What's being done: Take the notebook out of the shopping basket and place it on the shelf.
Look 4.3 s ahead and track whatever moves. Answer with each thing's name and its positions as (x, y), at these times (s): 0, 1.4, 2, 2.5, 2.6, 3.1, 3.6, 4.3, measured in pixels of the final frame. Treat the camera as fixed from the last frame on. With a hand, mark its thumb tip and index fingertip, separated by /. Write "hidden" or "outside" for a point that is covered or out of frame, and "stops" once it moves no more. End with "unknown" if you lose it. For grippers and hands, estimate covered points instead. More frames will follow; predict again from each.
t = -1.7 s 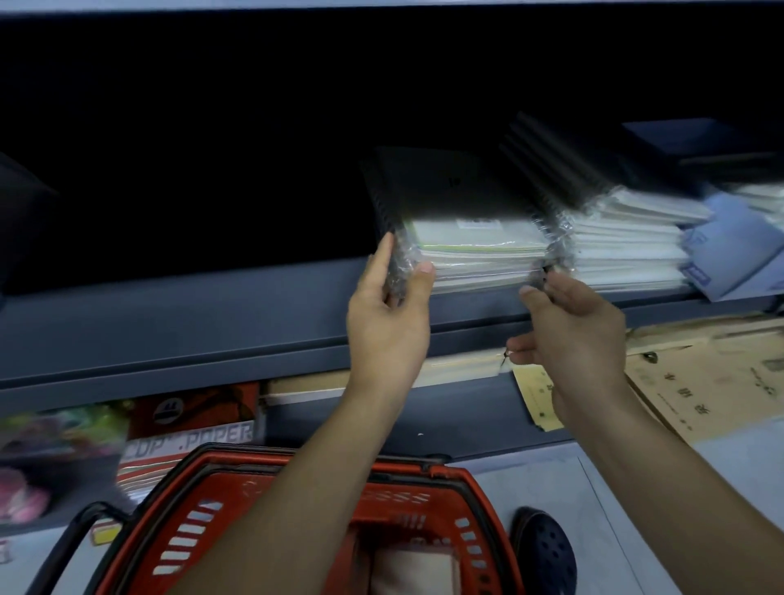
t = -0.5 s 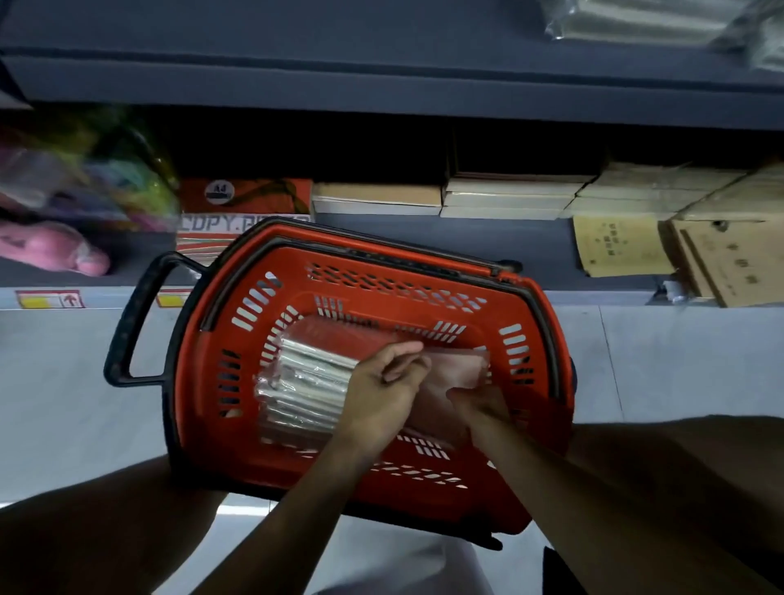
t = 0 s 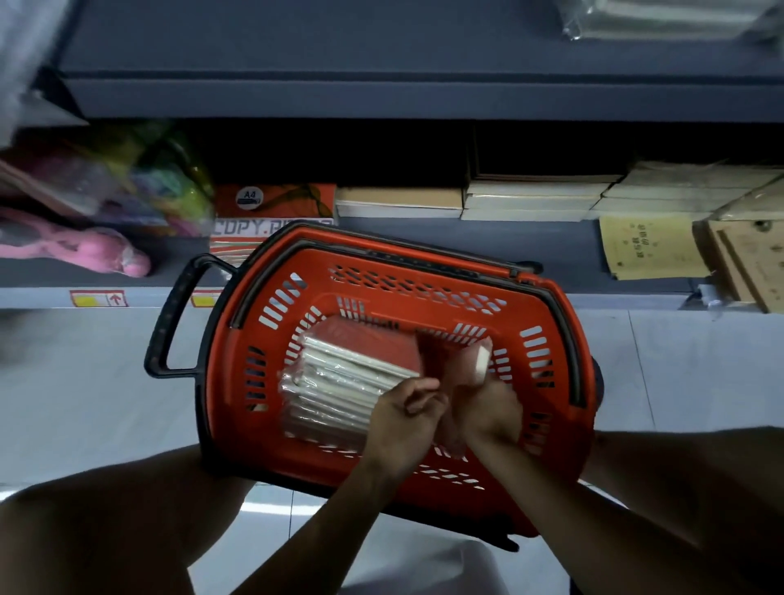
wrapped spiral notebook with purple edge: (463, 374) (597, 305) (716, 54) outside outside outside outside outside
white spiral grid notebook: hidden hidden hidden hidden hidden hidden (406, 345) (358, 346)
left hand: (442, 401)/(443, 387) (553, 468)/(518, 286) (725, 159)/outside outside outside outside (407, 179)/(410, 133) (309, 340)/(314, 347)
right hand: (463, 379)/(478, 391) outside/(759, 375) outside outside outside outside (631, 157)/(628, 170) (388, 350)/(409, 363)

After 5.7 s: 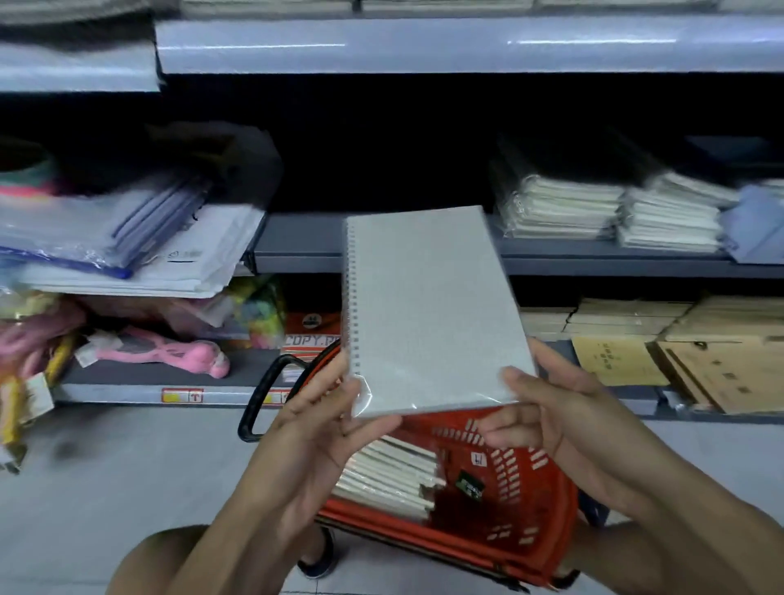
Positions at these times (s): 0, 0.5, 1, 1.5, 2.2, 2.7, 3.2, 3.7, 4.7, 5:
white spiral grid notebook: (431, 310) (407, 247) (400, 218) (384, 205) stops
wrapped white spiral notebook: hidden hidden (392, 422) (392, 422) (392, 422) (394, 430) (403, 434) (418, 440) (433, 308) (424, 302)
left hand: (362, 387)/(370, 349) (338, 279)/(346, 261) (363, 236)/(342, 222) (348, 224)/(331, 219) (333, 298)/(331, 295) (359, 410)/(358, 422) (370, 420)/(367, 425) (386, 423)/(367, 411) (364, 386)/(376, 362) (359, 355)/(371, 338)
right hand: (500, 374)/(484, 334) (451, 272)/(443, 249) (422, 243)/(443, 232) (406, 223)/(422, 217) (436, 315)/(428, 315) (418, 425)/(436, 448) (425, 465)/(431, 466) (453, 473)/(462, 461) (506, 392)/(490, 343) (483, 365)/(473, 323)

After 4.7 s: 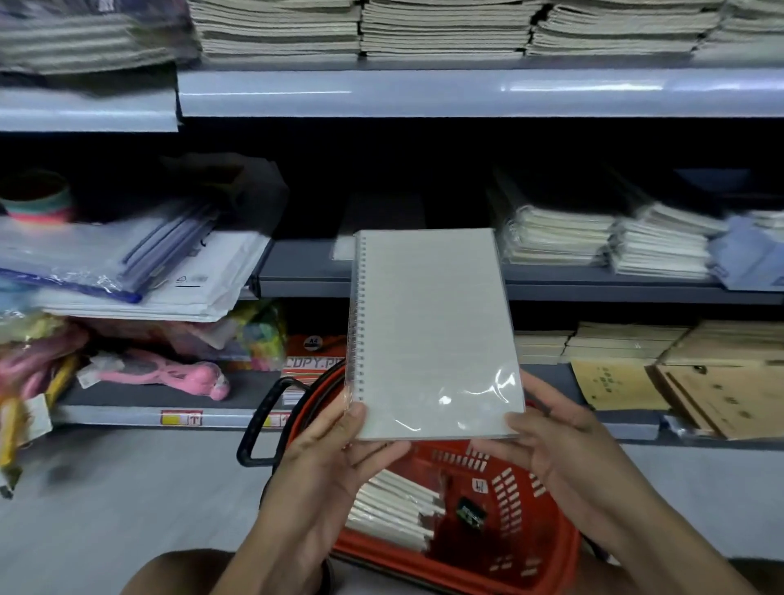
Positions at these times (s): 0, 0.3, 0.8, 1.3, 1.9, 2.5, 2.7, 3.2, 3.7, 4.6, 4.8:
wrapped white spiral notebook: (432, 334) (422, 319) (383, 237) (378, 241) (385, 227) (414, 235) (421, 231) stops
wrapped notebook with black ring mark: hidden hidden (398, 455) (398, 455) (398, 455) (398, 455) (398, 455) (398, 455) (399, 464) (428, 480) (435, 477)
left hand: (365, 411)/(377, 387) (361, 379)/(372, 363) (340, 252)/(342, 254) (345, 276)/(329, 259) (354, 254)/(340, 241) (387, 262)/(368, 249) (395, 256)/(376, 243) (377, 278)/(360, 259) (376, 456)/(361, 444) (387, 480)/(390, 478) (385, 487)/(392, 481)
right hand: (503, 418)/(487, 369) (481, 390)/(472, 349) (430, 260)/(440, 255) (420, 279)/(428, 266) (425, 251)/(433, 244) (456, 261)/(466, 252) (464, 254)/(472, 248) (484, 301)/(477, 298) (416, 470)/(424, 495) (450, 513)/(450, 499) (471, 501)/(475, 481)

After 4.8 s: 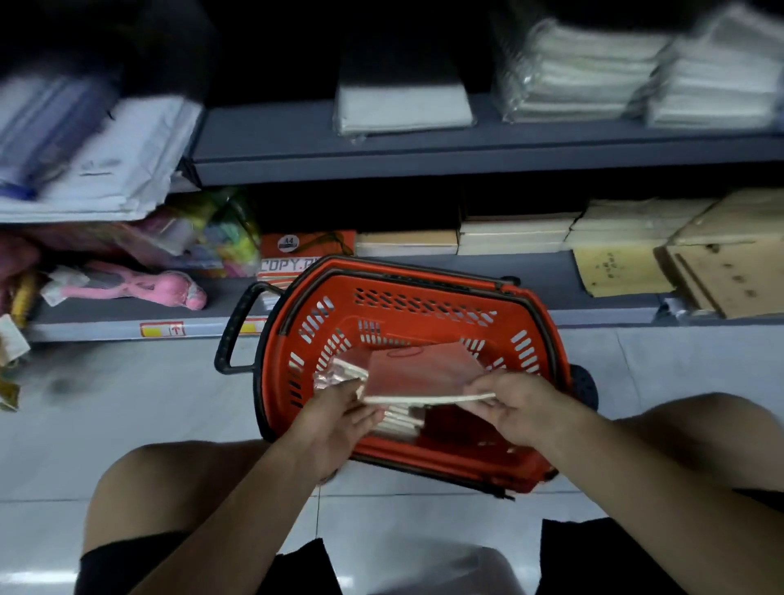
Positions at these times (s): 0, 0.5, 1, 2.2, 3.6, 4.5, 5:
wrapped notebook with black ring mark: (424, 374) (415, 270) (408, 177) (398, 63) hidden (400, 64) (400, 64)
wrapped white spiral notebook: hidden hidden hidden (383, 307) (385, 359) (441, 375) (426, 300)
left hand: (369, 388)/(377, 382) (360, 387)/(355, 316) (329, 250)/(327, 205) (351, 100)/(331, 80) (349, 358)/(349, 365) (390, 415)/(402, 393) (354, 429)/(362, 349)
right hand: (462, 396)/(466, 378) (514, 348)/(496, 276) (486, 257)/(482, 201) (458, 102)/(473, 89) (412, 381)/(418, 401) (491, 407)/(479, 381) (510, 381)/(493, 310)

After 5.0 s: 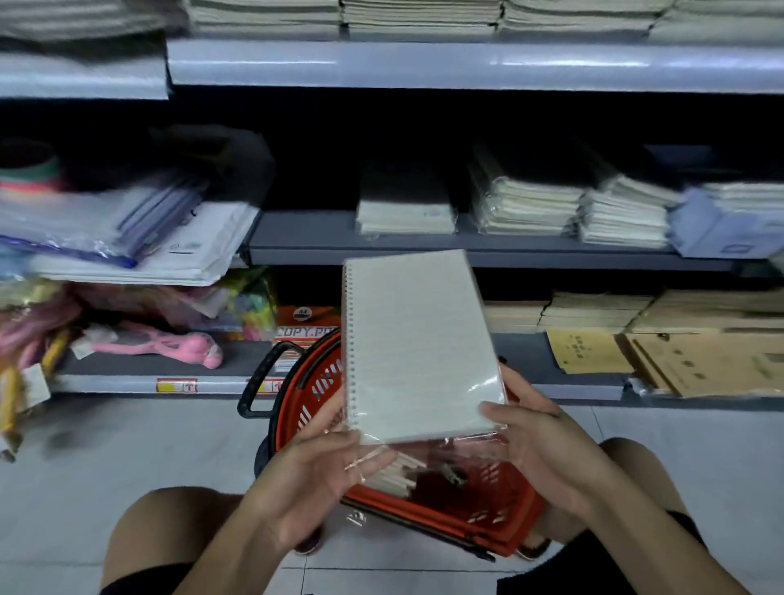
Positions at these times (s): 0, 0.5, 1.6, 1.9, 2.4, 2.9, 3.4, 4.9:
wrapped white spiral notebook: (420, 347) (432, 293) (404, 196) stops
wrapped white spiral notebook: hidden hidden (389, 421) (389, 421) (389, 421) (389, 428) (400, 431) (406, 325)
left hand: (365, 442)/(373, 384) (375, 373)/(379, 318) (369, 224)/(358, 213) (366, 212)/(351, 201) (342, 335)/(342, 332) (366, 419)/(353, 428) (363, 411)/(341, 406) (328, 385)/(341, 349)
right hand: (478, 408)/(467, 359) (480, 350)/(471, 307) (444, 221)/(453, 214) (450, 211)/(450, 213) (435, 344)/(435, 356) (412, 442)/(422, 453) (418, 443)/(424, 447) (475, 379)/(460, 350)

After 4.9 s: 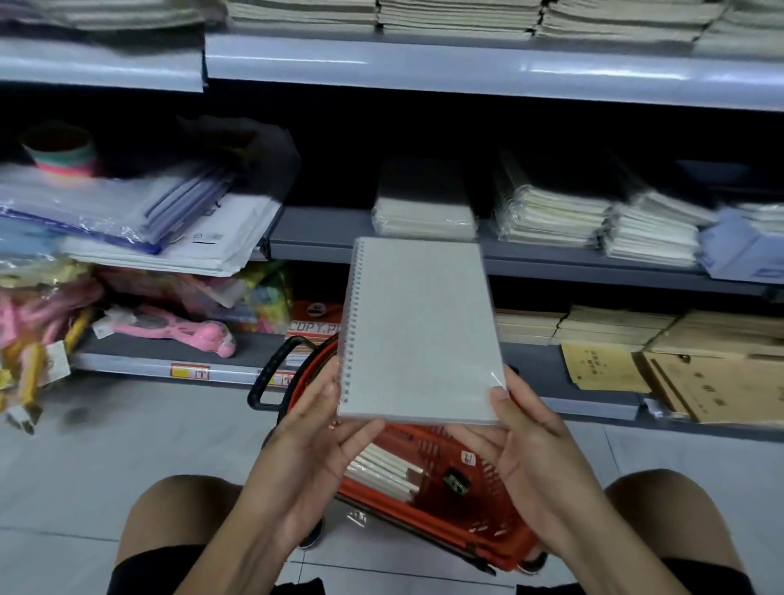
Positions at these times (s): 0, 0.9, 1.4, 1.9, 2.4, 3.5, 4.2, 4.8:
wrapped white spiral notebook: (420, 329) (427, 220) (427, 205) (427, 193) stops
wrapped white spiral notebook: hidden (386, 413) (386, 413) (386, 413) (390, 425) (410, 429) (443, 356) (473, 337)
left hand: (341, 384)/(355, 349) (383, 241)/(379, 234) (391, 225)/(381, 222) (384, 225)/(371, 224) (359, 402)/(366, 402) (368, 446)/(368, 429) (379, 421)/(399, 374) (411, 422)/(412, 354)
right hand: (488, 390)/(475, 359) (470, 245)/(473, 241) (457, 227)/(474, 216) (475, 227)/(483, 232) (427, 421)/(432, 427) (445, 456)/(449, 446) (501, 431)/(490, 365) (548, 389)/(535, 347)

